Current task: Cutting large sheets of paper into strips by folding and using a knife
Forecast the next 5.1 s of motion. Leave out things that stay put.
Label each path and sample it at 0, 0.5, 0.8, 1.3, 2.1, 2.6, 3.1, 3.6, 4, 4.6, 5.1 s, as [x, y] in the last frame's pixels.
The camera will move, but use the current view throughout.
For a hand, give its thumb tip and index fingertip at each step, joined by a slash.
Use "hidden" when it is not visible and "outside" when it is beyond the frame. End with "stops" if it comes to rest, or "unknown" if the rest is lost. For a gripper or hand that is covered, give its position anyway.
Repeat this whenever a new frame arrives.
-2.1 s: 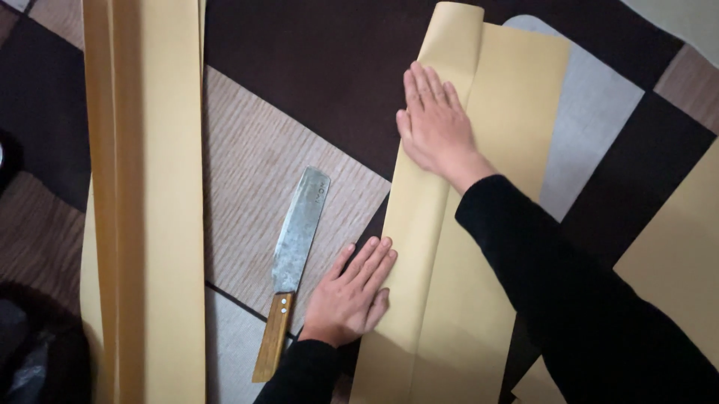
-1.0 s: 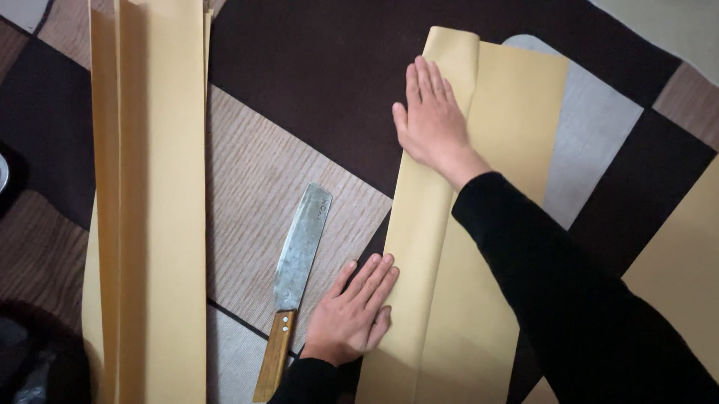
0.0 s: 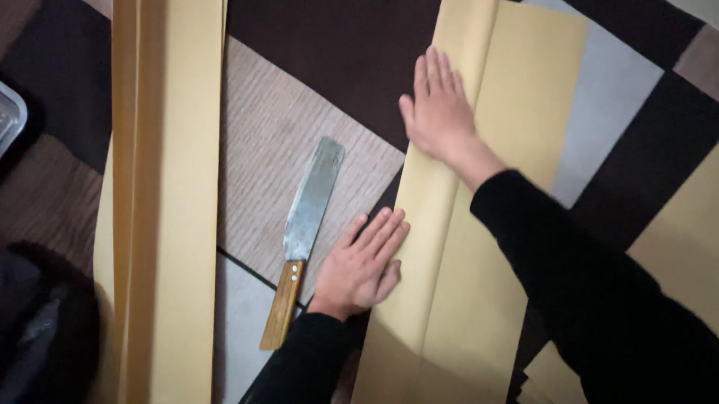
knife with wooden handle: [300, 239] [300, 239] [300, 239] [300, 239] [300, 239] [303, 236] [325, 368] outside outside outside outside
long yellow paper sheet: [467, 202] [467, 202] [467, 202] [467, 202] [474, 212] [467, 216] [467, 216] [467, 216] [466, 222] stops
left hand: [398, 262]/[403, 220] [391, 253]/[402, 214] [389, 267]/[395, 227] outside/[375, 364] [371, 401]/[369, 356] [307, 285]/[282, 252] outside/[310, 388] outside outside outside outside
right hand: [406, 97]/[424, 57] [408, 271]/[412, 231] [405, 294]/[411, 253] [406, 293]/[415, 250] [402, 278]/[413, 233] [403, 279]/[410, 235] [401, 277]/[404, 236] [406, 277]/[410, 233] [396, 284]/[404, 236] [399, 289]/[406, 241] [399, 291]/[406, 242]

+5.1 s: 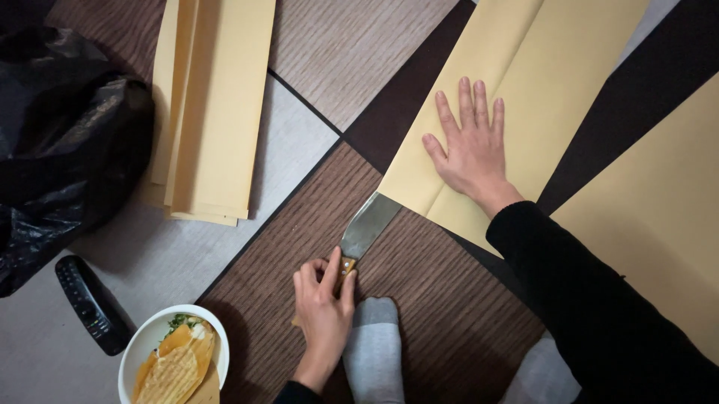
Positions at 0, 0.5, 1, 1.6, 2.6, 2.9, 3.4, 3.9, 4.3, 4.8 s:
knife with wooden handle: [358, 239] [358, 239] [357, 237] [360, 227] [361, 231] [364, 223] [358, 238] [361, 225] [364, 212] [367, 204]
long yellow paper sheet: [511, 73] [510, 76] [512, 77] [511, 78] [507, 90] [505, 90] [503, 100] [503, 100] [502, 103] [501, 107]
left hand: [350, 277]/[336, 250] [350, 275]/[336, 249] [349, 274]/[335, 248] [351, 264]/[338, 238] [353, 267]/[339, 240] [355, 257]/[342, 231] [350, 275]/[336, 249] [352, 261]/[339, 235] [356, 246]/[342, 218] [358, 239]/[345, 212]
right hand: [427, 136]/[443, 92] [427, 138]/[443, 94] [428, 139]/[443, 94] [427, 140]/[443, 96] [421, 156]/[439, 111] [420, 157]/[439, 112] [419, 167]/[437, 118] [418, 167]/[439, 119] [417, 168]/[439, 120] [416, 173]/[436, 125]

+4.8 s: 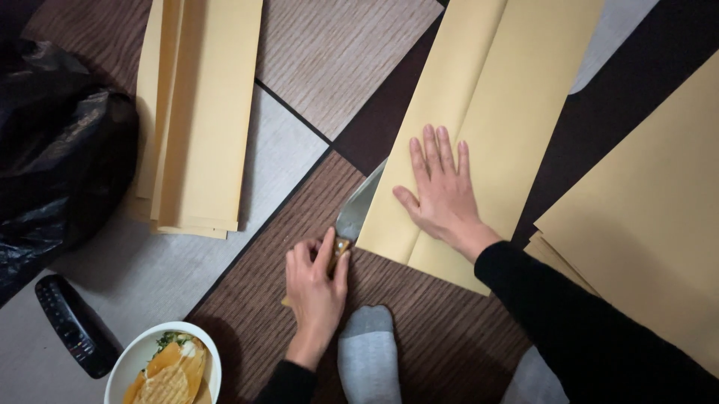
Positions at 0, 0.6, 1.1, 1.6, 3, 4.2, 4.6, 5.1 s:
knife with wooden handle: [352, 219] [354, 217] [357, 204] [361, 186] [370, 152] [371, 164] [370, 170] [372, 158]
long yellow paper sheet: [479, 118] [477, 116] [479, 114] [480, 113] [486, 101] stops
left hand: [344, 255]/[330, 228] [347, 253]/[334, 226] [352, 238]/[339, 214] [354, 220]/[342, 197] [399, 208]/[405, 184] [361, 197]/[341, 172] [360, 203]/[343, 179] [362, 191]/[346, 168]
right hand: [399, 186]/[417, 137] [397, 188]/[418, 138] [394, 189]/[414, 140] [394, 188]/[414, 140] [410, 162]/[415, 134] [443, 36]/outside [448, 34]/outside [451, 35]/outside

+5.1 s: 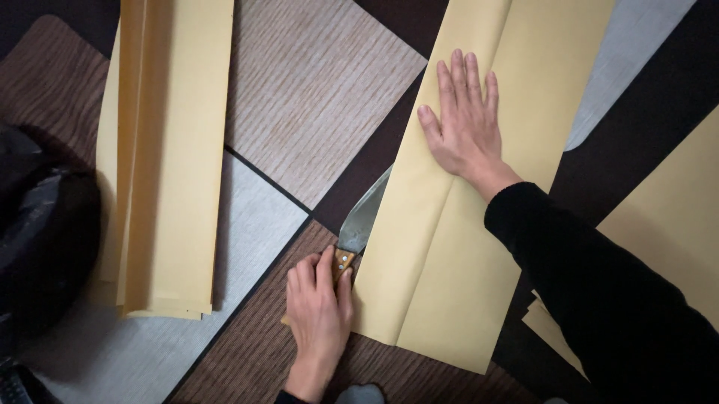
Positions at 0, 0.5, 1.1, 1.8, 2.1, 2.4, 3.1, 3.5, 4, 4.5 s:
knife with wooden handle: [355, 231] [360, 213] [367, 190] [377, 157] [378, 164] [381, 161] [386, 132] [391, 108] [396, 82] [401, 90]
long yellow paper sheet: [471, 168] [472, 167] [475, 166] [479, 162] [479, 163] [482, 162] [481, 157] [482, 153] [484, 146] [486, 138]
left hand: [346, 272]/[328, 248] [350, 253]/[332, 229] [357, 228]/[342, 203] [368, 194]/[351, 171] [369, 202]/[354, 177] [372, 196]/[359, 172] [377, 169]/[363, 146] [382, 146]/[368, 123] [387, 119]/[372, 94] [390, 124]/[378, 98]

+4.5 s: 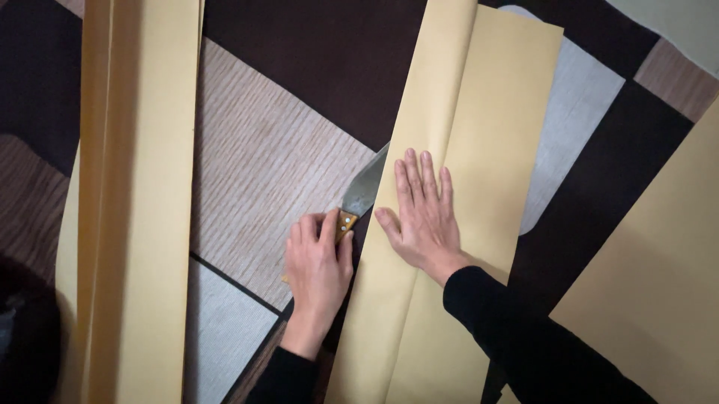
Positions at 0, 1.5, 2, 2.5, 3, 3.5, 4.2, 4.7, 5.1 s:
knife with wooden handle: [359, 195] [365, 130] [368, 133] [369, 113] [373, 88] [375, 70] [379, 51] [377, 42] [344, 93]
long yellow paper sheet: [440, 239] [442, 224] [442, 222] [442, 216] [442, 213] [440, 210] [438, 209] [436, 213] [455, 237]
left hand: [351, 234]/[337, 212] [357, 171]/[342, 148] [361, 172]/[346, 150] [361, 152]/[346, 131] [365, 129]/[349, 107] [367, 110]/[350, 88] [370, 92]/[354, 71] [370, 82]/[354, 60] [340, 136]/[323, 114]

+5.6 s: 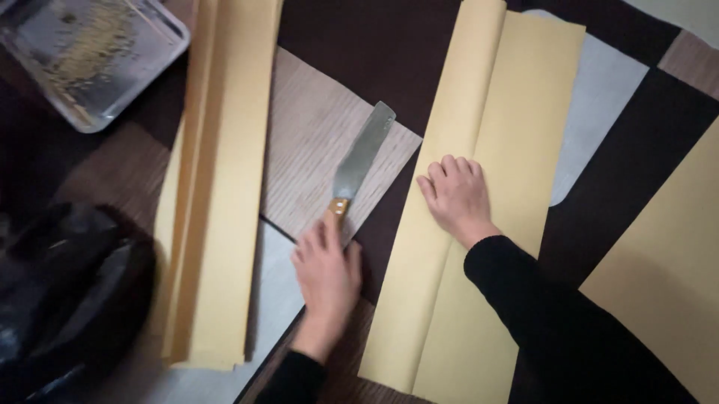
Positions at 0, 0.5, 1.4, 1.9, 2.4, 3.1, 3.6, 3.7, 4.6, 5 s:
long yellow paper sheet: [475, 202] [475, 202] [475, 202] [475, 202] [475, 202] [475, 202] [475, 202] [435, 183] [467, 199] [476, 208]
narrow yellow paper strip: [438, 191] [429, 211] [322, 199] [283, 222] [241, 223] [226, 165] stops
left hand: [357, 247]/[333, 215] [407, 353]/[393, 294] [273, 363]/[281, 354] [242, 400]/[253, 388] [225, 348]/[219, 339] [331, 281]/[316, 250] [376, 285]/[356, 247] [374, 280]/[353, 254] [460, 334]/[457, 278] [438, 326]/[453, 289]
right hand: [417, 179]/[436, 182] [429, 205]/[438, 190] [355, 162]/[342, 165] [288, 165]/[289, 141] [229, 219]/[253, 172] [425, 279]/[415, 254] [479, 317]/[482, 277] [471, 310]/[475, 270] [486, 260]/[475, 271] [476, 276]/[485, 282]

